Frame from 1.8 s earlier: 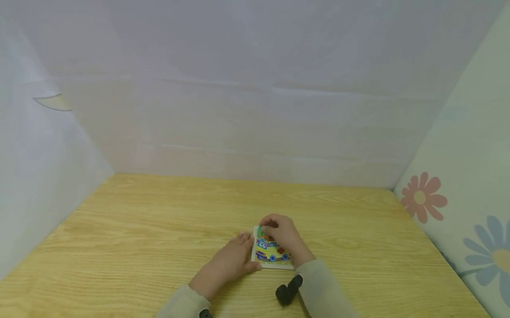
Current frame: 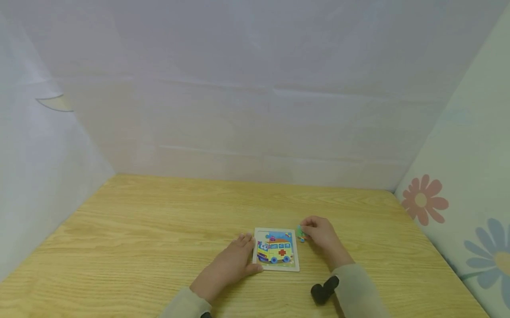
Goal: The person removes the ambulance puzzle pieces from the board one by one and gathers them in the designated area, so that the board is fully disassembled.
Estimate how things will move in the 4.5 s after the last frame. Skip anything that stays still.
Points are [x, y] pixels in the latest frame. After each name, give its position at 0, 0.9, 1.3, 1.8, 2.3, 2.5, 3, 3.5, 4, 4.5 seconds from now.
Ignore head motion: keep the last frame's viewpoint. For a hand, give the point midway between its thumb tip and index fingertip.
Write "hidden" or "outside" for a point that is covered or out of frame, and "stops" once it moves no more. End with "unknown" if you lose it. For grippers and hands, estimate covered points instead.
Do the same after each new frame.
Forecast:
right hand: [295, 227] [295, 229] [295, 229] [296, 227] [291, 220] [285, 219] [271, 226] [266, 231] [263, 238] [263, 239]

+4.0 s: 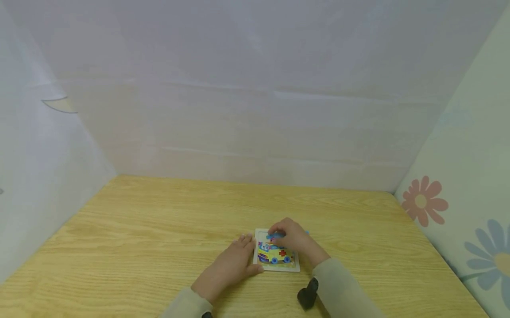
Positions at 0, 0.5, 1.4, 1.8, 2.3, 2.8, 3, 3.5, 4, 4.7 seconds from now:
blue puzzle piece with red siren: [275, 237] [275, 236] [275, 236] [275, 235] [275, 235] [275, 236] [273, 234] [275, 230] [281, 225] [293, 224]
right hand: [263, 239] [263, 240] [264, 240] [264, 237] [265, 237] [264, 235] [264, 231] [268, 224] [275, 220] [287, 218]

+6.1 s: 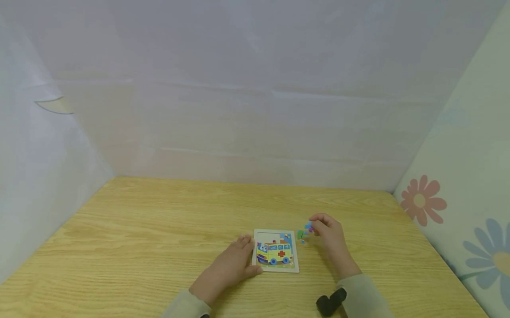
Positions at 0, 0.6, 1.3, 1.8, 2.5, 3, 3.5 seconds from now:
right hand: [305, 222] [309, 227] [309, 229] [308, 232] [310, 234] [311, 234] [313, 222]

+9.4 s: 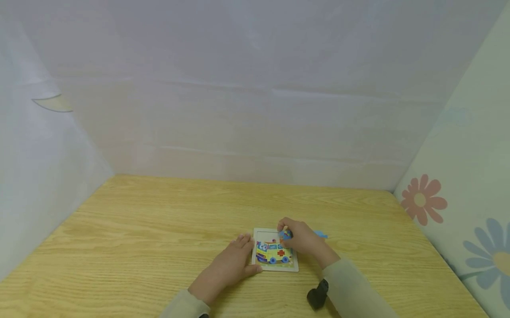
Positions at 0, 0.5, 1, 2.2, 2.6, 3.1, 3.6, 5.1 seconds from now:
blue and orange corner puzzle piece: [284, 236] [285, 235] [288, 230] [296, 225] [300, 225] [310, 226] [320, 225] [334, 235]
right hand: [274, 238] [273, 234] [278, 228] [289, 223] [294, 223] [302, 223] [313, 223] [327, 232]

